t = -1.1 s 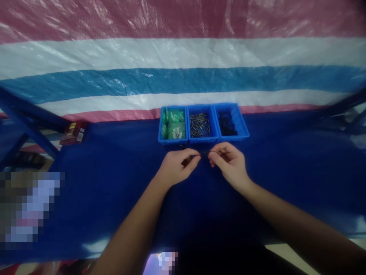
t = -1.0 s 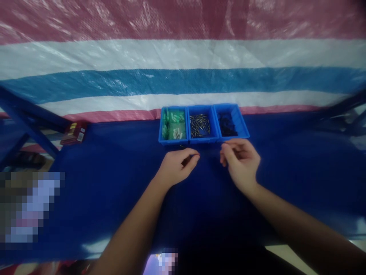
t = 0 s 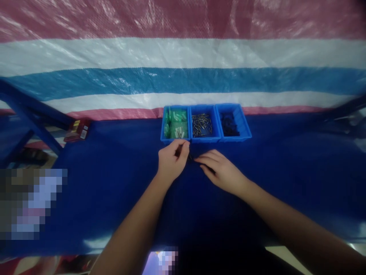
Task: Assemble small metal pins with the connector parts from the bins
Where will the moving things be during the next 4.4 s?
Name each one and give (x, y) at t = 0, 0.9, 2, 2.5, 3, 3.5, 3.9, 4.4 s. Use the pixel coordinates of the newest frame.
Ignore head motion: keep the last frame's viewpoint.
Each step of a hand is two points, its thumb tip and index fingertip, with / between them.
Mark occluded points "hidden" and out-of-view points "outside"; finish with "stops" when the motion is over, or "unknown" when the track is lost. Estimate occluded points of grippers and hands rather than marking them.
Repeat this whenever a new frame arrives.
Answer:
thin black connector part: (190, 154) (196, 157) stops
small metal pin: (195, 160) (204, 157) stops
left hand: (187, 145)/(189, 146) (199, 160)/(199, 155) (201, 161)/(201, 157) (201, 161)/(200, 156) (200, 160)/(202, 156) (200, 159)/(202, 156) (201, 159)/(202, 154) (200, 158)/(200, 158)
right hand: (203, 167)/(192, 162) (209, 159)/(208, 160) (208, 159)/(204, 157) stops

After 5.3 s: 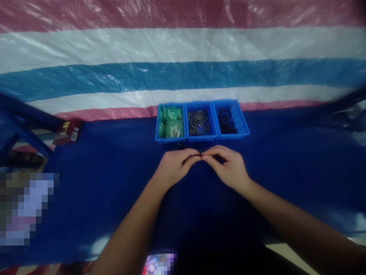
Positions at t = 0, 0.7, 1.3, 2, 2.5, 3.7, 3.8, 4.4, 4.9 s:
thin black connector part: (196, 155) (197, 156) (196, 156) (187, 154) (181, 152) (183, 154) (185, 154) (193, 156) (191, 154)
small metal pin: (201, 156) (201, 156) (202, 156) (208, 150) hidden hidden hidden hidden hidden
small metal pin: hidden hidden hidden hidden hidden (196, 161) (203, 156) (198, 155) (199, 153)
left hand: (198, 158)/(200, 156) (198, 159)/(198, 159) (199, 160)/(198, 156) (192, 155)/(195, 160) (175, 142)/(182, 147) (177, 145)/(184, 149) (189, 152)/(190, 154) (193, 158)/(195, 158) (194, 155)/(195, 154)
right hand: (204, 157)/(202, 157) (204, 158)/(201, 156) (204, 157)/(202, 156) (212, 149)/(212, 147) (229, 136)/(233, 125) (204, 163)/(192, 160) (209, 155)/(201, 157) (200, 157)/(200, 153) (201, 156)/(200, 151)

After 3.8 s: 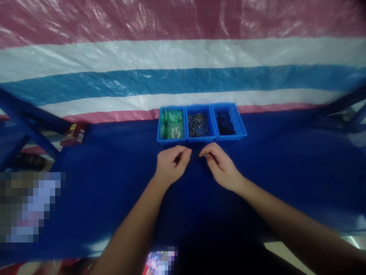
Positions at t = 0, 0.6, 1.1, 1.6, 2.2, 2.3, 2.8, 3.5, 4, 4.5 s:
thin black connector part: (185, 154) (193, 156) (191, 154) (191, 153) (191, 153) (192, 153) (192, 152) (193, 153) hidden hidden
left hand: (189, 152)/(191, 154) (193, 158)/(195, 158) (194, 155)/(195, 154) (194, 155)/(195, 153) (194, 156)/(195, 153) (195, 156)/(196, 154) (196, 156)/(195, 152) (197, 157)/(198, 152) (197, 155)/(196, 157) (198, 156)/(198, 158)
right hand: (208, 155)/(201, 156) (199, 157)/(199, 153) (201, 156)/(200, 151) (203, 156)/(203, 152) (203, 156)/(204, 152) (203, 156)/(203, 152) (203, 155)/(203, 152) (202, 156)/(202, 152) stops

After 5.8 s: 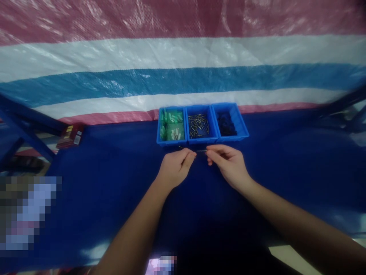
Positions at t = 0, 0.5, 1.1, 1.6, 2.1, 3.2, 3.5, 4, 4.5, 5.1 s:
thin black connector part: (188, 155) (181, 154) (186, 156) (194, 156) stops
small metal pin: hidden hidden (194, 170) (201, 160) (203, 159) stops
left hand: (193, 154)/(195, 159) (175, 144)/(181, 149) (181, 147)/(186, 152) (197, 160)/(199, 153) (199, 162)/(199, 160) (199, 161)/(199, 161) (200, 162)/(202, 158) stops
right hand: (208, 153)/(207, 148) (202, 163)/(195, 158) (201, 170)/(190, 175) (207, 163)/(203, 163) (208, 162)/(206, 164) (205, 159)/(202, 157) (205, 158)/(203, 161) (205, 159)/(202, 157) stops

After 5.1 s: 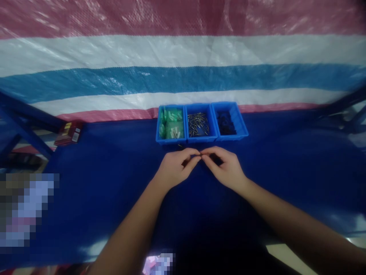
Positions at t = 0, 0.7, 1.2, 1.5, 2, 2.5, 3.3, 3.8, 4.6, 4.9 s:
right hand: (204, 156)/(201, 155) (202, 156)/(201, 157) (204, 156)/(203, 152) (203, 156)/(204, 159) (202, 159)/(200, 157) (205, 156)/(202, 157) (206, 156)/(206, 165) (203, 159)/(202, 160) (203, 159)/(202, 159) (205, 155)/(207, 165)

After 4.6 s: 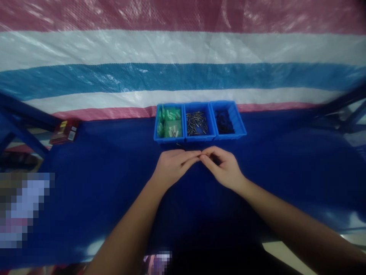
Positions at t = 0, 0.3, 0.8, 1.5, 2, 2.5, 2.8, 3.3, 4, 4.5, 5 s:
left hand: (197, 159)/(201, 153) (200, 161)/(202, 155) (200, 160)/(200, 155) (198, 160)/(200, 158) (196, 158)/(195, 160) (198, 159)/(199, 155) (196, 157)/(195, 155) (197, 159)/(198, 157) (195, 156)/(193, 162) (193, 155)/(193, 160) (168, 142)/(176, 148)
right hand: (201, 157)/(201, 157) (204, 154)/(205, 164) (201, 156)/(201, 159) (201, 158)/(202, 166) (200, 160)/(199, 158) (204, 155)/(204, 160) (202, 157)/(200, 159) (202, 156)/(201, 161) (217, 137)/(214, 149) (223, 132)/(217, 142) (194, 173)/(182, 162)

